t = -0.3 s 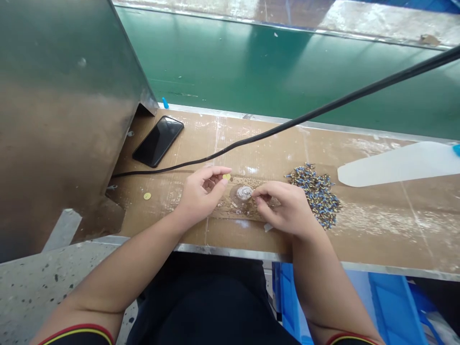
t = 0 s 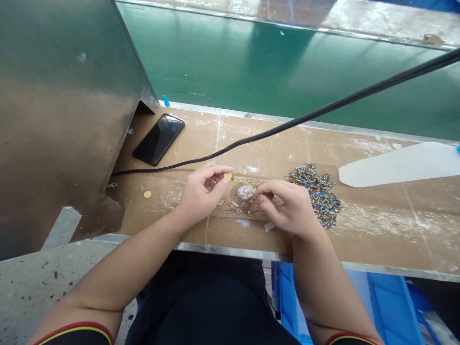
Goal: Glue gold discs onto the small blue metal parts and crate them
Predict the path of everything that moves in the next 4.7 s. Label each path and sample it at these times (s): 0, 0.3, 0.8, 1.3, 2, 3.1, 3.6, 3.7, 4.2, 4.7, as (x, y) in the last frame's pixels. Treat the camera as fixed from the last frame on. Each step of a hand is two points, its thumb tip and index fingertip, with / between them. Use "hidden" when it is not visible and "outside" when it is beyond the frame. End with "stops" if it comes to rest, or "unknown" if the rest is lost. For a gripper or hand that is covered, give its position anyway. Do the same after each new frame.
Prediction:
gold disc: (228, 176) (228, 175) (228, 174) (229, 175) (237, 179) (237, 180) (241, 182) (240, 183) (330, 211) hidden
small blue metal part: (252, 196) (251, 196) (253, 196) (254, 196) (241, 185) (238, 184) (242, 186) (240, 187) (331, 213) hidden
left hand: (228, 179)/(233, 172) (226, 178)/(234, 171) (228, 178)/(232, 169) (229, 175)/(232, 173) (239, 180)/(237, 183) (243, 185)/(242, 183) (236, 186)/(238, 187) (234, 186)/(237, 188) (243, 194)/(250, 195) (243, 192)/(243, 191)
right hand: (261, 195)/(255, 199) (259, 195)/(253, 199) (261, 196)/(256, 200) (263, 196)/(257, 202) (249, 192)/(240, 191) (246, 190)/(238, 189) (250, 191)/(242, 194) (248, 192)/(241, 196) (326, 221)/(325, 219) (346, 262)/(345, 265)

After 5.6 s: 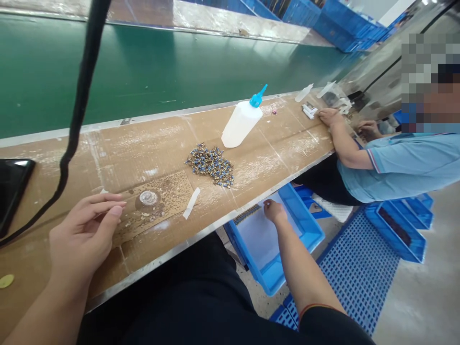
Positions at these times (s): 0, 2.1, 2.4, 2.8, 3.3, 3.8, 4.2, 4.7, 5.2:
small blue metal part: hidden hidden hidden (145, 199) (147, 208) (146, 207) (146, 207) (146, 207) (114, 199)

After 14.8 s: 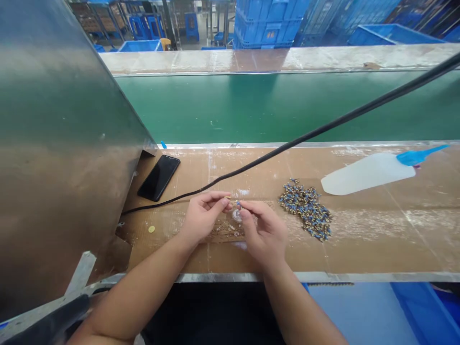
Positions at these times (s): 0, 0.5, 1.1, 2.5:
small blue metal part: (238, 204) (244, 214) (237, 217) (233, 204)
right hand: (246, 210)/(239, 207) (252, 214)/(243, 218) (245, 215)/(237, 220) (241, 210)/(232, 206)

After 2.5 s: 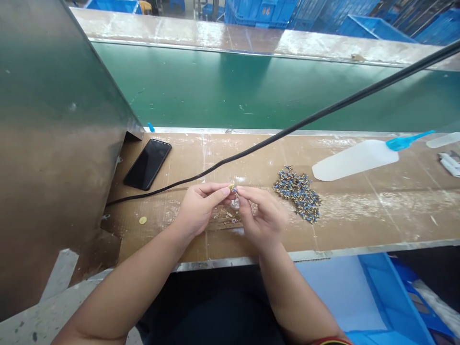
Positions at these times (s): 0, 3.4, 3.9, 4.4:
right hand: (243, 196)/(235, 192) (286, 164)/(284, 163) (291, 158)/(286, 155) (274, 153)/(272, 154)

